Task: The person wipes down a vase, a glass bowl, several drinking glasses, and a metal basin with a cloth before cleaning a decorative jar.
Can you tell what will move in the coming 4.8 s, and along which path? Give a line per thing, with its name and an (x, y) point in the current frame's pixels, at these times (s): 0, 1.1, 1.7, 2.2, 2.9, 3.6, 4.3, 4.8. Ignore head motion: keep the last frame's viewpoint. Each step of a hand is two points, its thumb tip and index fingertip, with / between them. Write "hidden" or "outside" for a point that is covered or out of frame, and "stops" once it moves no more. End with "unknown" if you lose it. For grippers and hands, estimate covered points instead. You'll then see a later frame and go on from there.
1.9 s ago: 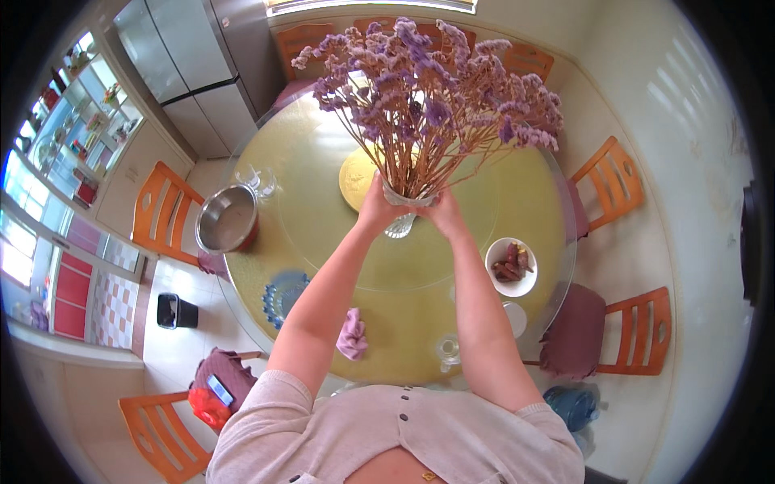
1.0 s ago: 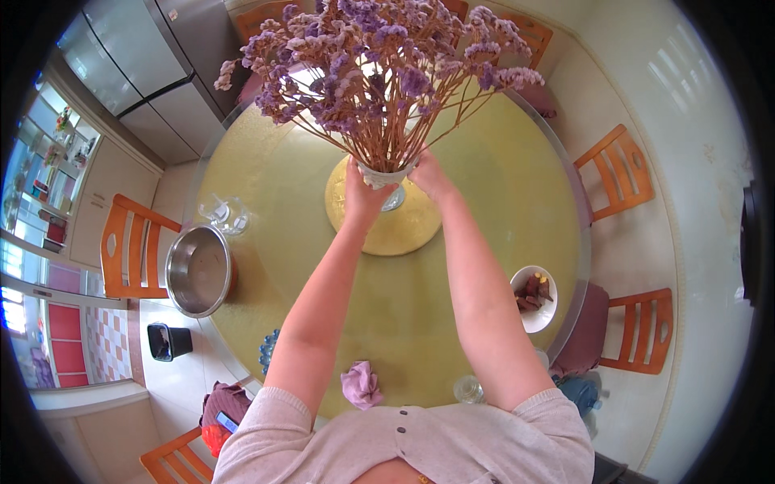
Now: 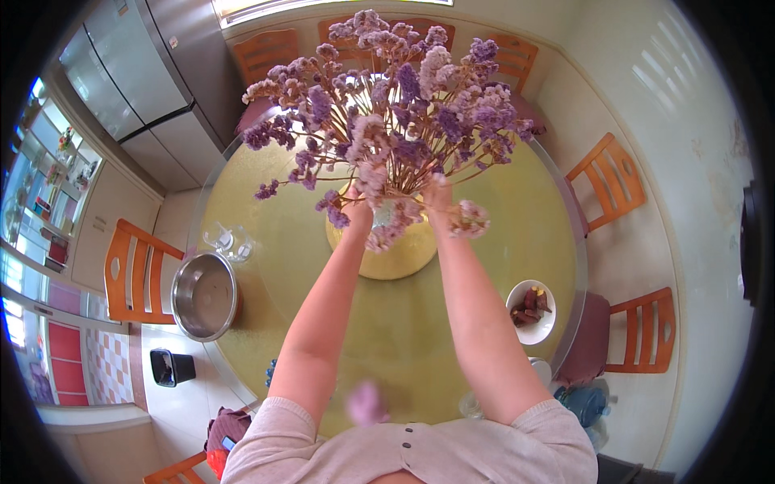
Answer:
bunch of dried purple flowers: (387, 115) (395, 115) (409, 115) (385, 114) (417, 288) stops
pink cloth: (367, 403) (367, 403) (367, 403) (367, 403) (367, 403) (372, 402) (373, 395) (408, 430)
left hand: (376, 195)/(369, 182) (379, 184)/(368, 172) (381, 179)/(375, 174) (363, 182)/(355, 176) (381, 254)/(363, 233) (368, 401)/(365, 386) (362, 391)/(365, 379) (450, 410)/(468, 382)
right hand: (423, 174)/(422, 173) (425, 172)/(428, 172) (428, 184)/(434, 178) (411, 170)/(413, 172) (419, 277)/(415, 267) (418, 397)/(413, 393) (369, 416)/(362, 395) (412, 430)/(413, 416)

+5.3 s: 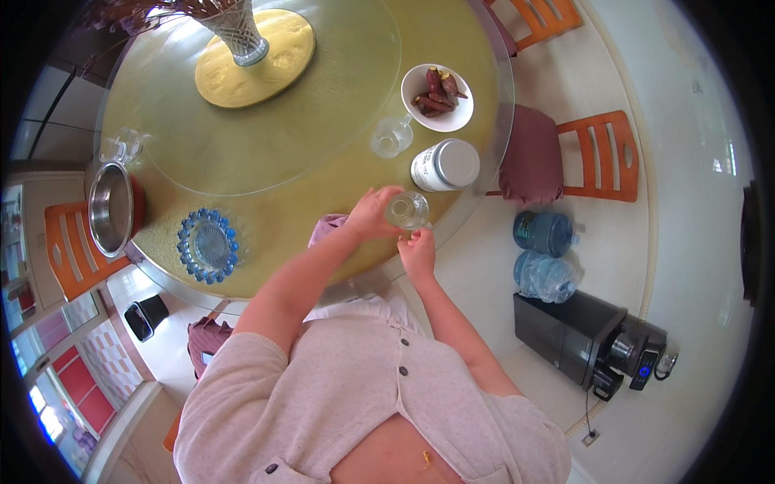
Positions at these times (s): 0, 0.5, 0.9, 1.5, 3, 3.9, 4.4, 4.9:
clear glass cup with handle: (407, 211) (357, 199) (182, 210) (129, 216) (205, 246) (190, 241) (123, 210) (104, 208)
left hand: (399, 232)/(401, 189) (370, 219)/(345, 177) (215, 215)/(174, 203) (158, 226)/(136, 215) (197, 265)/(190, 256) (191, 262)/(185, 252) (189, 258)/(183, 248) (156, 236)/(144, 227)
right hand: (402, 240)/(413, 233) (366, 219)/(385, 192) (213, 180)/(208, 175) (148, 228)/(150, 180) (240, 241)/(216, 213) (219, 248)/(208, 206) (150, 214)/(140, 177) (120, 189)/(119, 179)

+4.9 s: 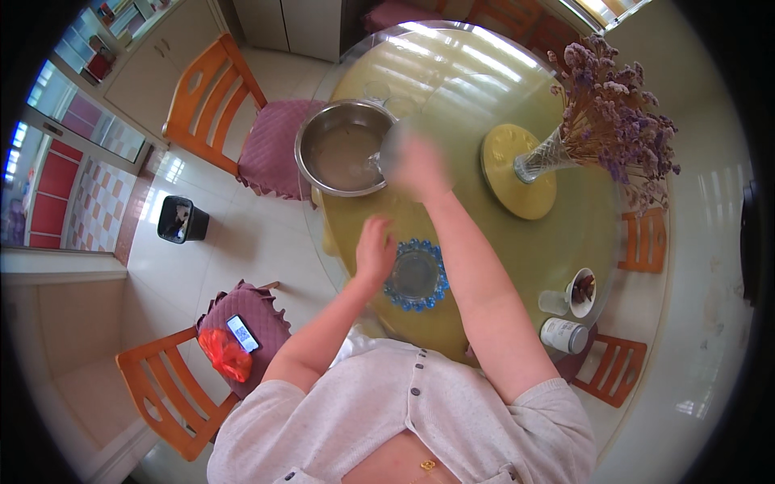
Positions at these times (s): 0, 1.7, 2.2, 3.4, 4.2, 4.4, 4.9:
pink cloth: (495, 333) (495, 333) (495, 333) (495, 333) (491, 329) (478, 313) (423, 269)
clear glass cup with handle: (387, 157) (529, 200) stops
blue beaded-rim glass bowl: (415, 275) (415, 275) (415, 275) (422, 277) (431, 286) stops
left hand: (387, 227)/(384, 208) (374, 212)/(381, 198) (393, 248)/(405, 231) (386, 272)/(385, 246) (399, 285)/(393, 265) stops
right hand: (395, 156)/(400, 147) (507, 191)/(534, 202) (475, 247)/(482, 234) (396, 274)/(402, 256) (482, 334)/(492, 324) (475, 314)/(481, 304) (411, 273)/(420, 267)

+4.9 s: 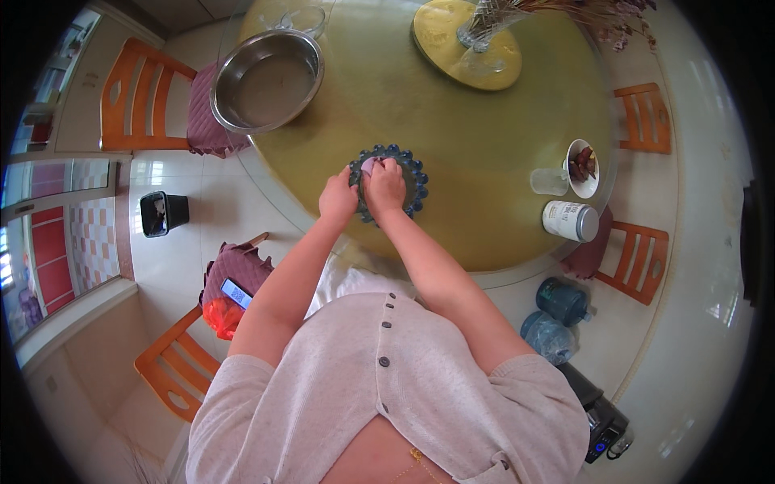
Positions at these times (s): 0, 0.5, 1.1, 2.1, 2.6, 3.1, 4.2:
pink cloth: (373, 167) (375, 169) (363, 185) (395, 168) (386, 185) (388, 180) (275, 93)
blue beaded-rim glass bowl: (389, 184) (389, 184) (388, 184) (383, 185) (385, 186) (384, 185) (258, 76)
left hand: (355, 187)/(347, 168) (354, 187)/(347, 167) (351, 185)/(347, 167) (354, 186)/(347, 167) (356, 187)/(344, 169) (358, 188)/(346, 185) (245, 97)/(231, 98)
right hand: (365, 176)/(373, 167) (371, 166)/(376, 160) (362, 185)/(361, 185) (395, 183)/(393, 178) (392, 183)/(388, 174) (403, 179)/(394, 161) (272, 92)/(266, 80)

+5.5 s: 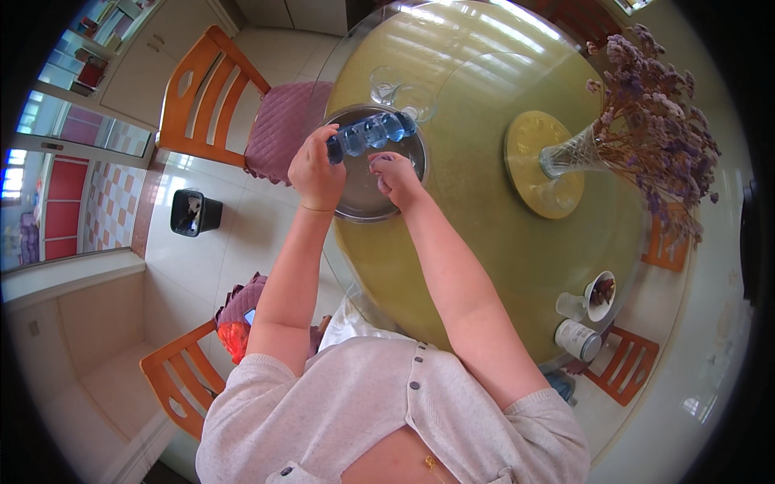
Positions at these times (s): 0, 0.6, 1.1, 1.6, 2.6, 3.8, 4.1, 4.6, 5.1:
pink cloth: (381, 167) (374, 160) (375, 155) (379, 156) (391, 180) (491, 190) (474, 228) (462, 237) (501, 263)
blue beaded-rim glass bowl: (369, 133) (368, 135) (368, 137) (368, 140) (375, 168) (444, 202) (474, 234) (480, 207) (491, 162)
right hand: (372, 162)/(368, 158) (366, 157)/(366, 168) (372, 147)/(369, 163) (377, 147)/(371, 163) (389, 183)/(386, 181) (511, 190)/(498, 177) (496, 197)/(484, 189) (470, 234)/(463, 226) (500, 271)/(496, 257)

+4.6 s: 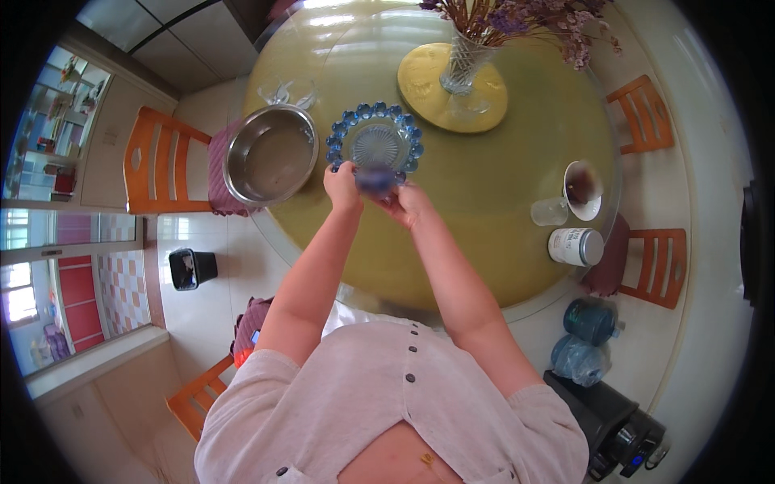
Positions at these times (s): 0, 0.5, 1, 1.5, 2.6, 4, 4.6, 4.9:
pink cloth: (379, 181) (434, 192) (406, 229) (415, 229) (455, 274) (402, 266) (443, 274) (387, 209)
blue beaded-rim glass bowl: (374, 145) (385, 105) (393, 87) (393, 87) (393, 99) stops
left hand: (349, 162)/(345, 161) (368, 118)/(365, 116) (378, 103)/(376, 100) (381, 100)/(379, 102) (434, 271)/(433, 259) (370, 276)/(373, 270) (373, 278)/(376, 272) (364, 275)/(353, 247)
right hand: (384, 176)/(376, 172) (437, 200)/(427, 189) (416, 236)/(409, 223) (428, 229)/(422, 218) (464, 261)/(460, 248) (386, 306)/(373, 283) (409, 297)/(422, 264) (353, 223)/(368, 188)

